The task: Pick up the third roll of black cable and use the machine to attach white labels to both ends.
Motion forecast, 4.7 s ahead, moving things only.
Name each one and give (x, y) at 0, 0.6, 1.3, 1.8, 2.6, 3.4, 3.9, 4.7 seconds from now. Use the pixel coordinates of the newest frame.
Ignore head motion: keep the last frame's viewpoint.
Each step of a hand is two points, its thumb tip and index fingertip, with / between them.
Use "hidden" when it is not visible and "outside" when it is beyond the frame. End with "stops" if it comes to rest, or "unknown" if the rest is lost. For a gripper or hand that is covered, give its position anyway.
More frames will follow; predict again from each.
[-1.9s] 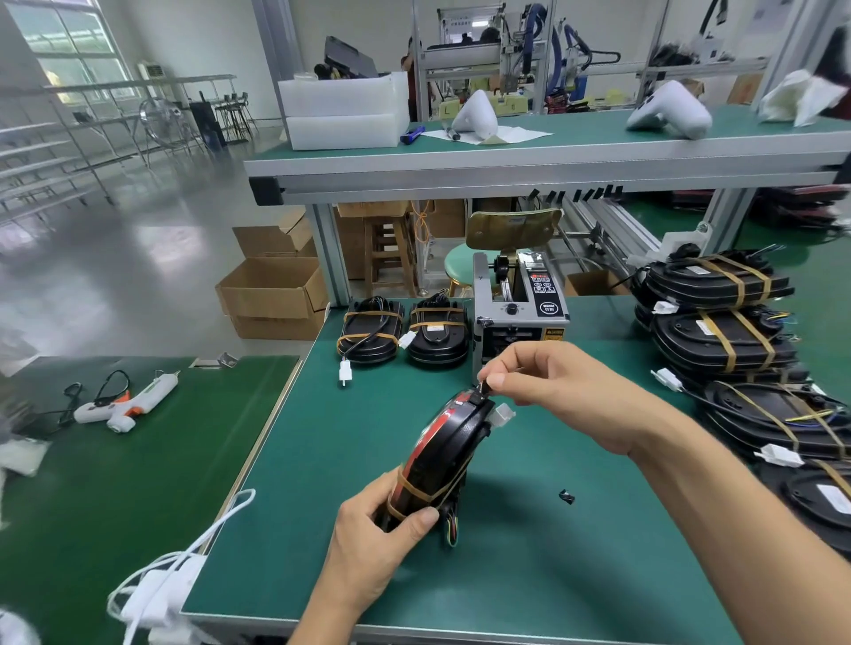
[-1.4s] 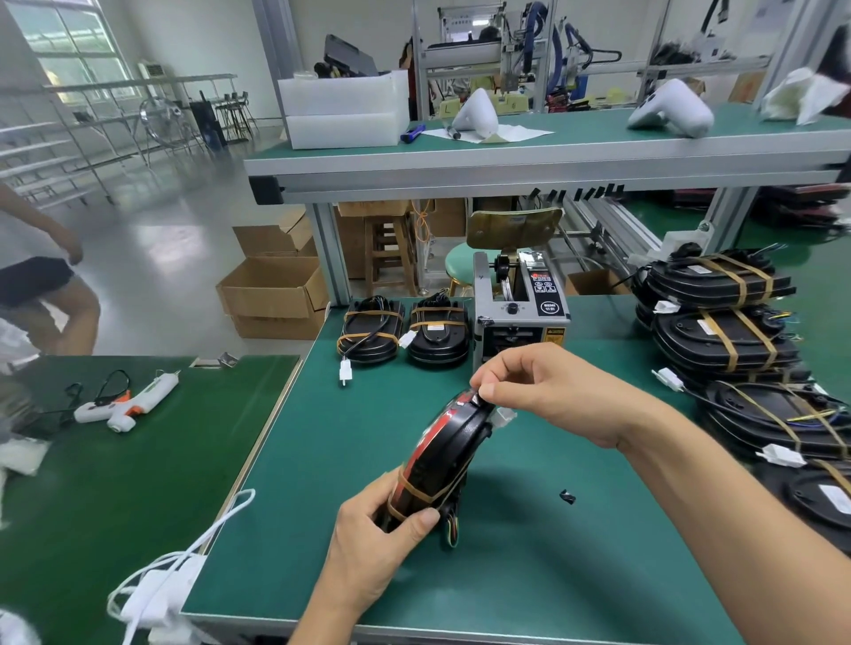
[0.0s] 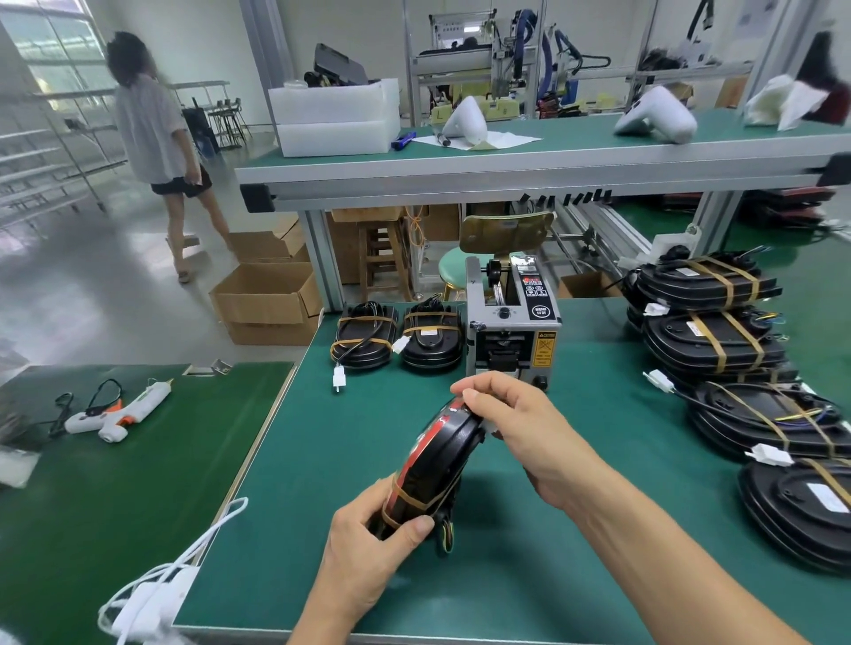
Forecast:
black oval cable roll unit with red edge and tan bands: (432, 467) (429, 479) (418, 475) (413, 455) (420, 447) (421, 446) (421, 447) (421, 458)
left hand: (433, 513)/(424, 474) (441, 518)/(428, 477) (439, 535)/(405, 452) (429, 516)/(406, 443) stops
right hand: (465, 396)/(453, 395) (449, 417)/(443, 407) (393, 492)/(424, 405) (422, 433)/(429, 396) (505, 350)/(509, 344) (505, 349)/(502, 347) (499, 376)/(494, 377) (452, 423)/(453, 427)

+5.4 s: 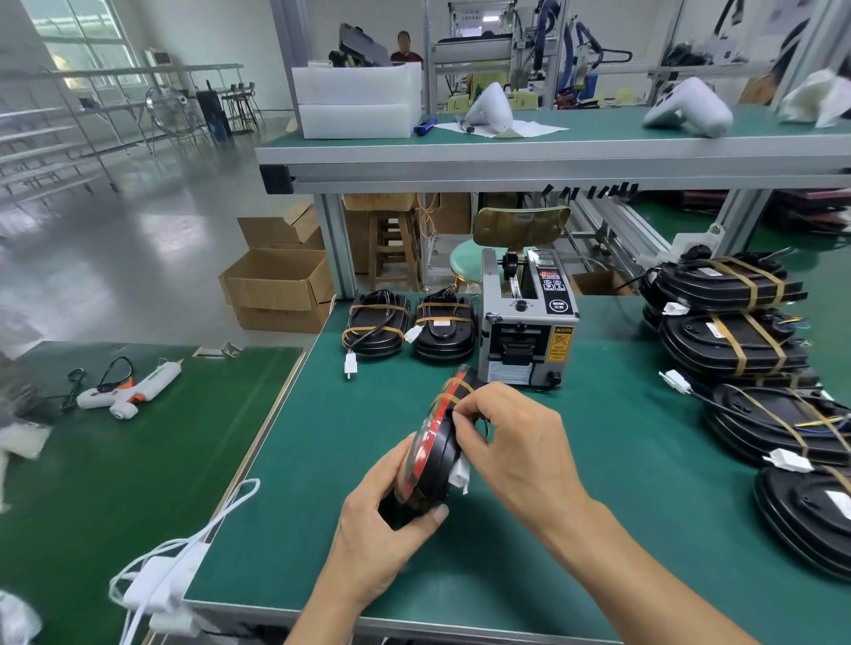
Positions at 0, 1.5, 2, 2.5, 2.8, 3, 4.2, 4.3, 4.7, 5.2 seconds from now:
left hand: (445, 509)/(421, 437) (448, 513)/(425, 437) (445, 512)/(426, 438) (418, 513)/(412, 442) (417, 509)/(394, 439) (409, 480)/(397, 434) (418, 485)/(404, 436) stops
right hand: (461, 414)/(464, 422) (439, 445)/(441, 414) (450, 469)/(442, 443) (439, 440)/(440, 364) (421, 441)/(438, 361) (423, 444)/(442, 362) (523, 348)/(519, 342) (523, 344)/(518, 344) (529, 348)/(518, 347) (482, 376)/(478, 381)

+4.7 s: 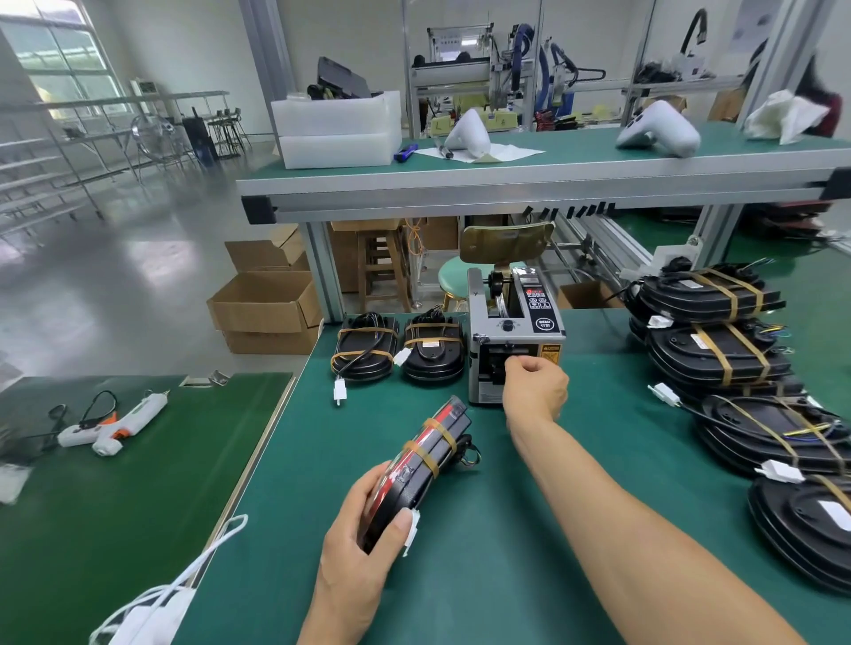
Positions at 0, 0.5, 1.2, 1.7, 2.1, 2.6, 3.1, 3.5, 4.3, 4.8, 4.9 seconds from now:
right hand: (518, 368)/(506, 367) (471, 399)/(468, 405) (463, 404)/(463, 411) (462, 405)/(463, 413) (460, 406)/(463, 410) (464, 392)/(455, 413) (442, 414)/(439, 407) (415, 443)/(430, 387) (517, 380)/(516, 367) (518, 369)/(514, 372) (517, 369)/(509, 366)

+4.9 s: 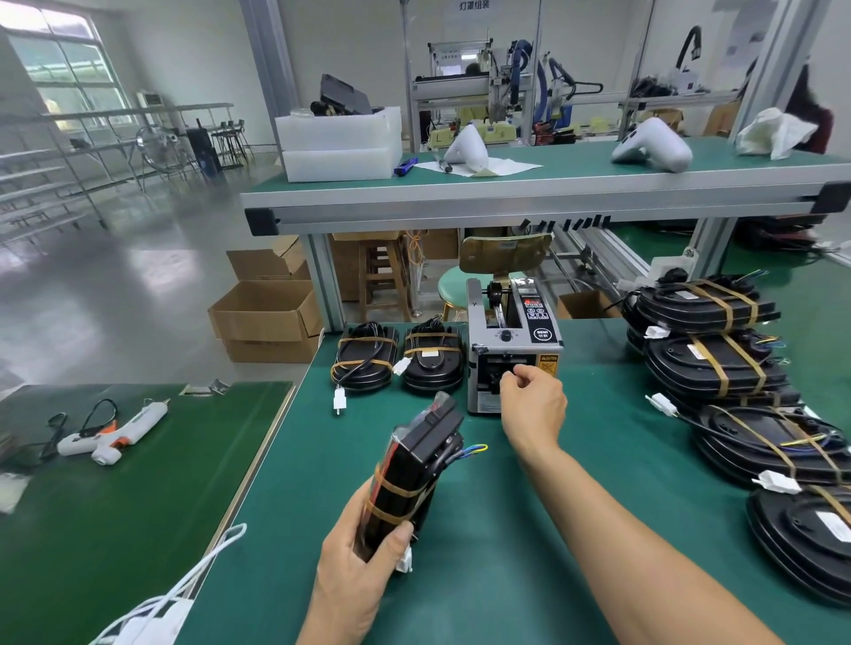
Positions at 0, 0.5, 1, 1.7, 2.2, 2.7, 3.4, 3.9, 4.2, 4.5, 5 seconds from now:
right hand: (515, 379)/(507, 376) (517, 373)/(509, 374) (518, 375)/(504, 375) (504, 370)/(506, 370) (508, 368)/(512, 368) (501, 402)/(503, 405) (439, 415)/(439, 423) (438, 423)/(440, 429) stops

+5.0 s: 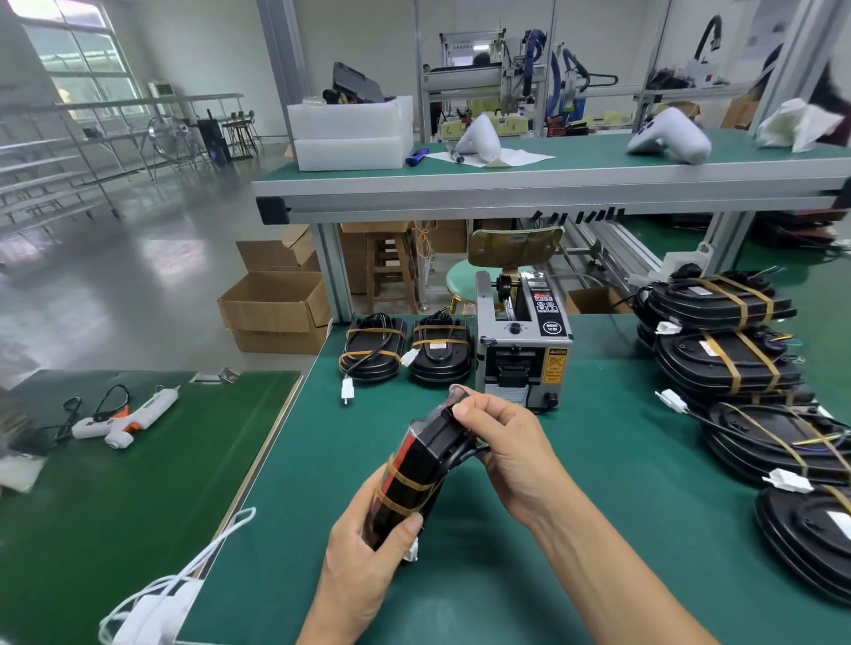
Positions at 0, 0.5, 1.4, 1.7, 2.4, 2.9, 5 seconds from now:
black oval cable roll unit with red edge and tan bands: (416, 469) (416, 467) (415, 467) (415, 468) (416, 470) (404, 459) (442, 331)
left hand: (419, 510)/(397, 459) (418, 507)/(398, 460) (417, 510)/(395, 463) (419, 508)/(395, 457) (422, 512)/(398, 460) (388, 485)/(379, 475) unknown
right hand: (449, 417)/(452, 420) (453, 412)/(464, 417) (445, 412)/(451, 419) (453, 411)/(455, 413) (435, 410)/(448, 376) (468, 412)/(459, 389) unknown

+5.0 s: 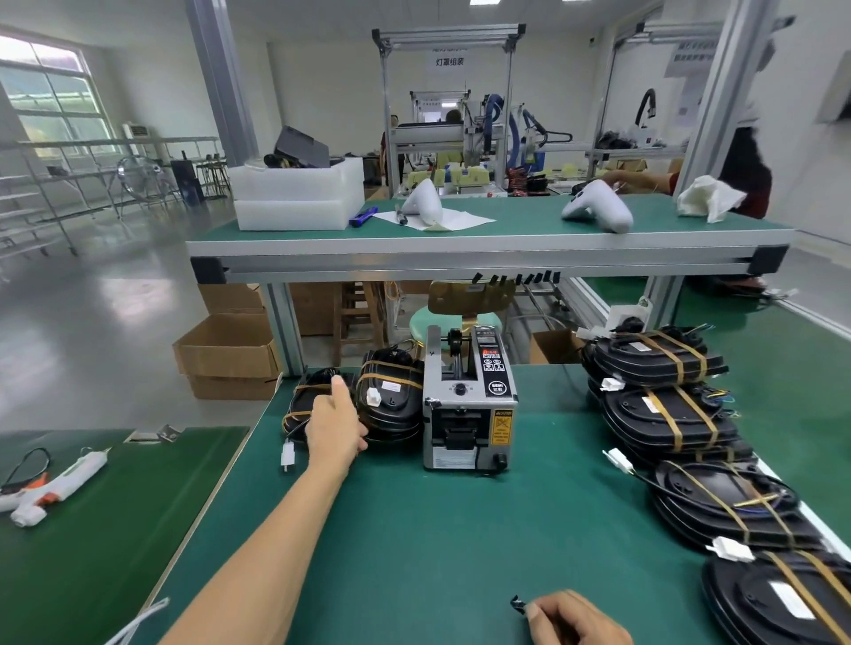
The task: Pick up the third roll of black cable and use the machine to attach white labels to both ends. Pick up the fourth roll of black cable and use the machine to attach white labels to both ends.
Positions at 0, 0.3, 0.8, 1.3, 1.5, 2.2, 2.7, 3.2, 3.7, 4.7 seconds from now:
black oval cable roll unit with tan bands: (787, 601) (787, 601) (787, 601) (787, 601) (787, 601) (783, 591) (530, 497) (434, 535) (426, 544) (427, 546)

